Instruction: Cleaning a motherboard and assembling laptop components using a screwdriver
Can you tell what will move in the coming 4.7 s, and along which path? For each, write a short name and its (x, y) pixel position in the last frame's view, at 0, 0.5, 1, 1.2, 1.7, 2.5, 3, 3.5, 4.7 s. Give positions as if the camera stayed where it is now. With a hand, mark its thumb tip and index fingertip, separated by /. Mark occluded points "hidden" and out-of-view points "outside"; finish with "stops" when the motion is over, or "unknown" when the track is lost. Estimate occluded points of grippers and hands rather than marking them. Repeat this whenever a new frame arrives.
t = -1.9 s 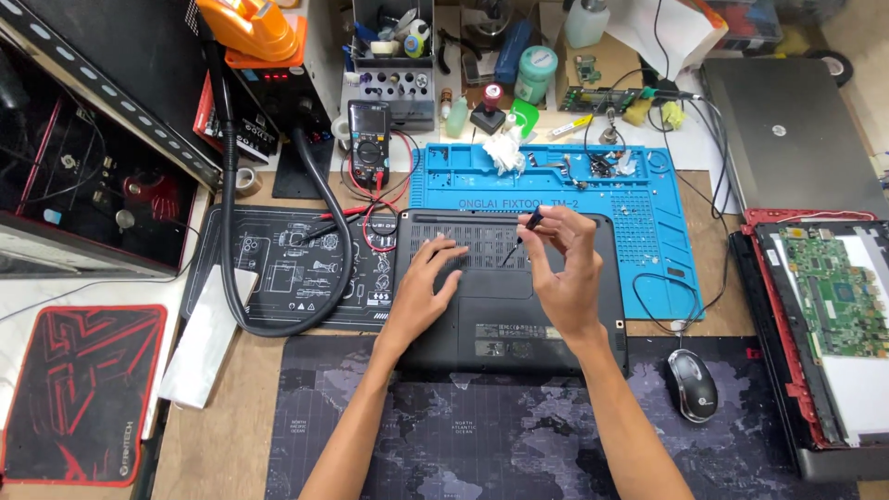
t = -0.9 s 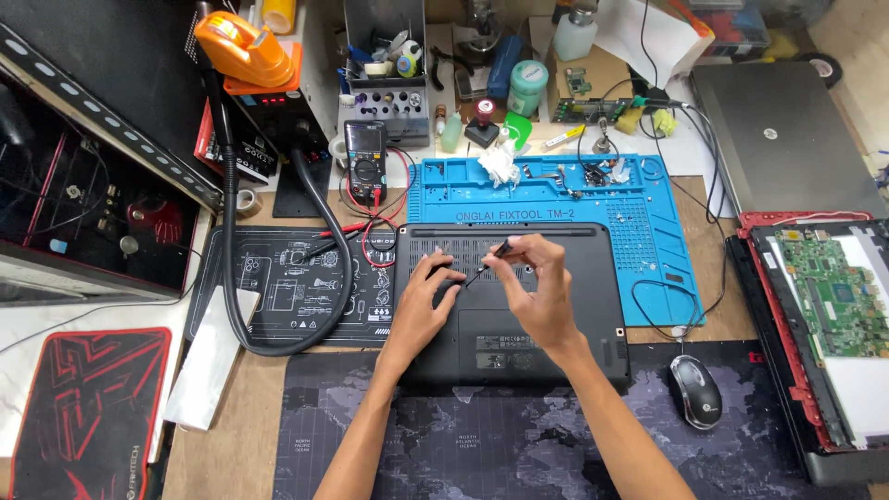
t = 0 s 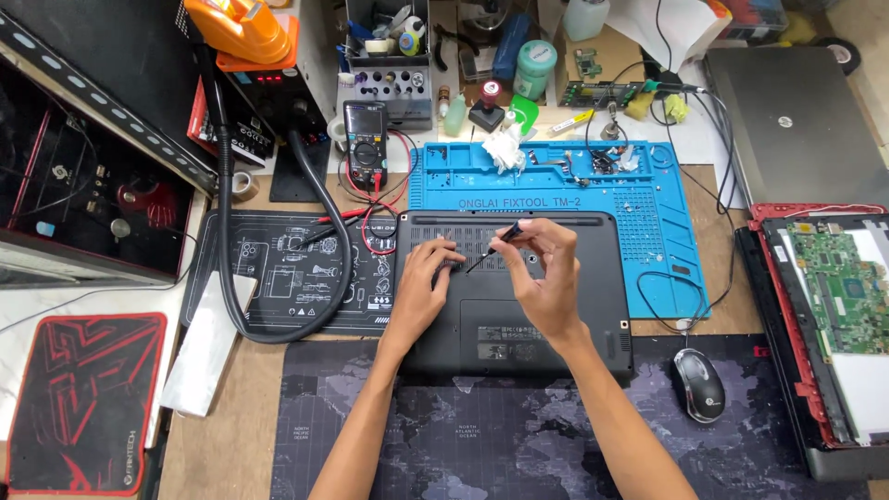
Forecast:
black-handled screwdriver: (495, 246) (480, 246) (468, 235) (472, 231) (471, 234) (475, 224) (476, 232) (475, 235) (539, 236)
left hand: (447, 267)/(466, 262) (463, 277)/(466, 270) (466, 275)/(465, 272) (467, 276)/(466, 272) (468, 275)/(467, 272) (467, 277)/(468, 272) (468, 277)/(468, 271) (468, 277)/(467, 272) (465, 270)/(463, 271)
right hand: (497, 244)/(525, 222) (475, 247)/(495, 228) (469, 228)/(472, 218) (458, 239)/(476, 220) (473, 229)/(474, 218) (469, 234)/(477, 218) (478, 233)/(484, 218) (472, 243)/(483, 224) (556, 232)/(600, 205)

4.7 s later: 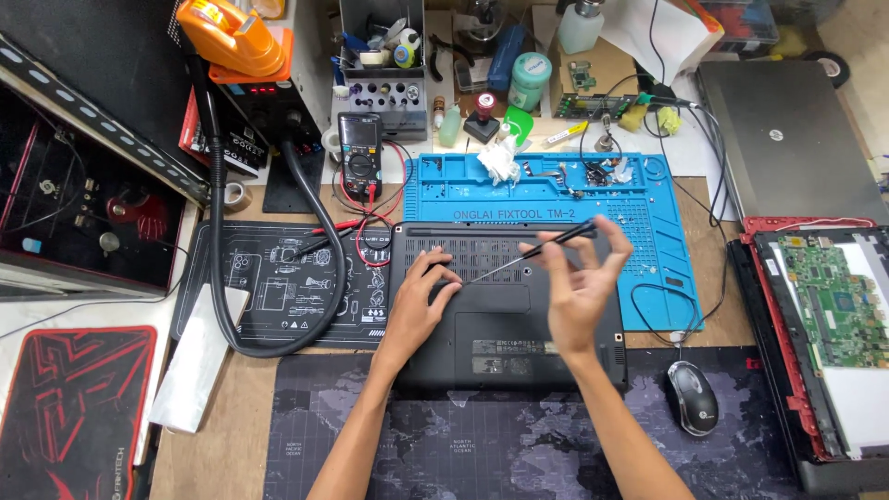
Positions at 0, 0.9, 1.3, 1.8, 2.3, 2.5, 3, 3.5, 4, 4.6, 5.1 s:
black-handled screwdriver: (535, 251) (563, 286) stops
crumpled white tissue: (499, 161) (499, 161) (502, 147) (525, 129) (557, 119) stops
left hand: (460, 283)/(459, 283) (485, 241)/(478, 244) (509, 187)/(511, 182) (542, 164)/(537, 157) (551, 180)/(554, 174) (544, 193)/(546, 189) (547, 186)/(552, 184) (558, 159)/(557, 156) (530, 180)/(533, 178) (529, 222)/(541, 210) (534, 203)/(544, 193)
right hand: (551, 248)/(595, 221) (569, 258)/(583, 226) stops

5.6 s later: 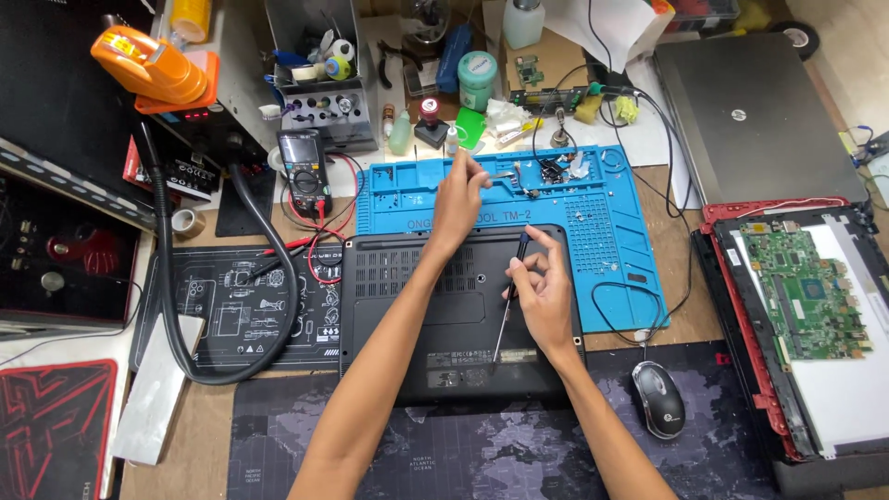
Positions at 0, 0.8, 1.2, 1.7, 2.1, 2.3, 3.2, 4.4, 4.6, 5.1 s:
left hand: (485, 172)/(484, 174) (492, 200)/(494, 178) (477, 186)/(479, 185) (475, 194)/(477, 195) (496, 211)/(494, 207) (491, 201)/(489, 201) (490, 191)/(489, 191) (492, 188)/(498, 183) (491, 196)/(491, 195) (506, 196)/(502, 198)

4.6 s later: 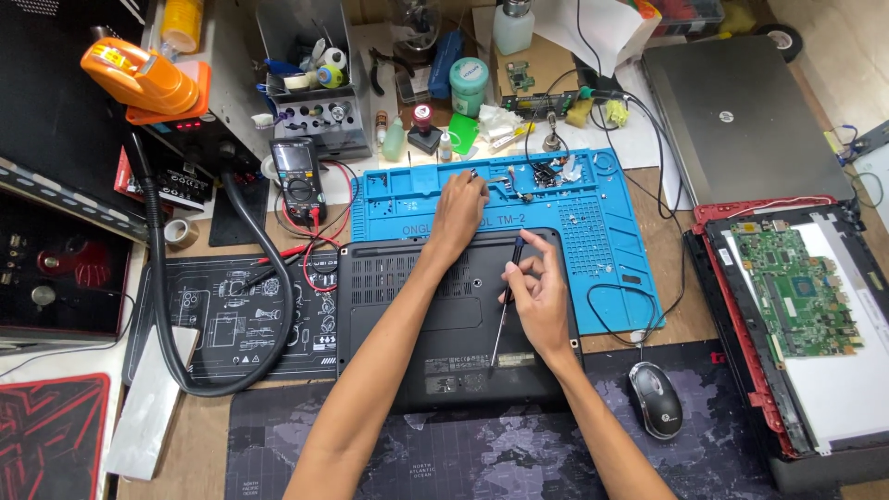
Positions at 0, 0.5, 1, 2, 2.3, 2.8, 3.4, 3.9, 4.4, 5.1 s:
black-handled screwdriver: (507, 294) (506, 296) (506, 297) (459, 276) (348, 301) (300, 301) (296, 287) (289, 288) (294, 283) (297, 282)
left hand: (485, 198)/(485, 197) (500, 199)/(496, 200) (501, 197)/(496, 202) (346, 315)/(350, 287) (343, 319)/(346, 300) (343, 317)/(339, 308) (346, 316)/(343, 311) (347, 315)/(346, 306) (350, 318)/(340, 310) (350, 315)/(348, 310)
right hand: (512, 267)/(523, 232) (511, 267)/(522, 234) (508, 266)/(520, 234) (473, 269)/(517, 246) (364, 295)/(380, 272) (303, 307)/(298, 294) (298, 288)/(297, 277) (288, 297)/(288, 281) (291, 293)/(281, 275) (303, 292)/(296, 280)

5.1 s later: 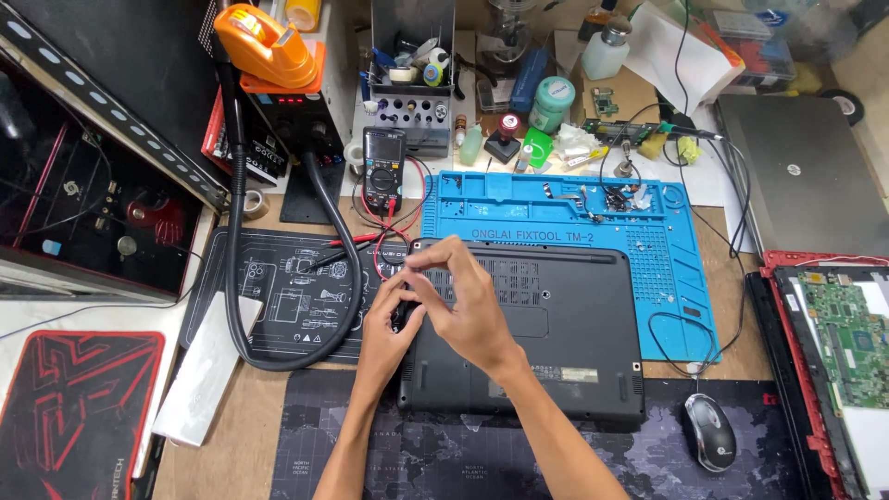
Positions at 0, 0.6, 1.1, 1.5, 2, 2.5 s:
black-handled screwdriver: (411, 267) (417, 262) (496, 220) (585, 199) (571, 218) (568, 204)
left hand: (424, 307)/(422, 301) (425, 307)/(421, 302) (426, 304)/(425, 302) (427, 295)/(427, 298) (523, 219)/(526, 223) (523, 203)/(533, 207)
right hand: (413, 276)/(413, 263) (417, 273)/(413, 253) (498, 240)/(489, 216) (596, 215)/(589, 205) (586, 222)/(572, 214) (582, 218)/(574, 205)

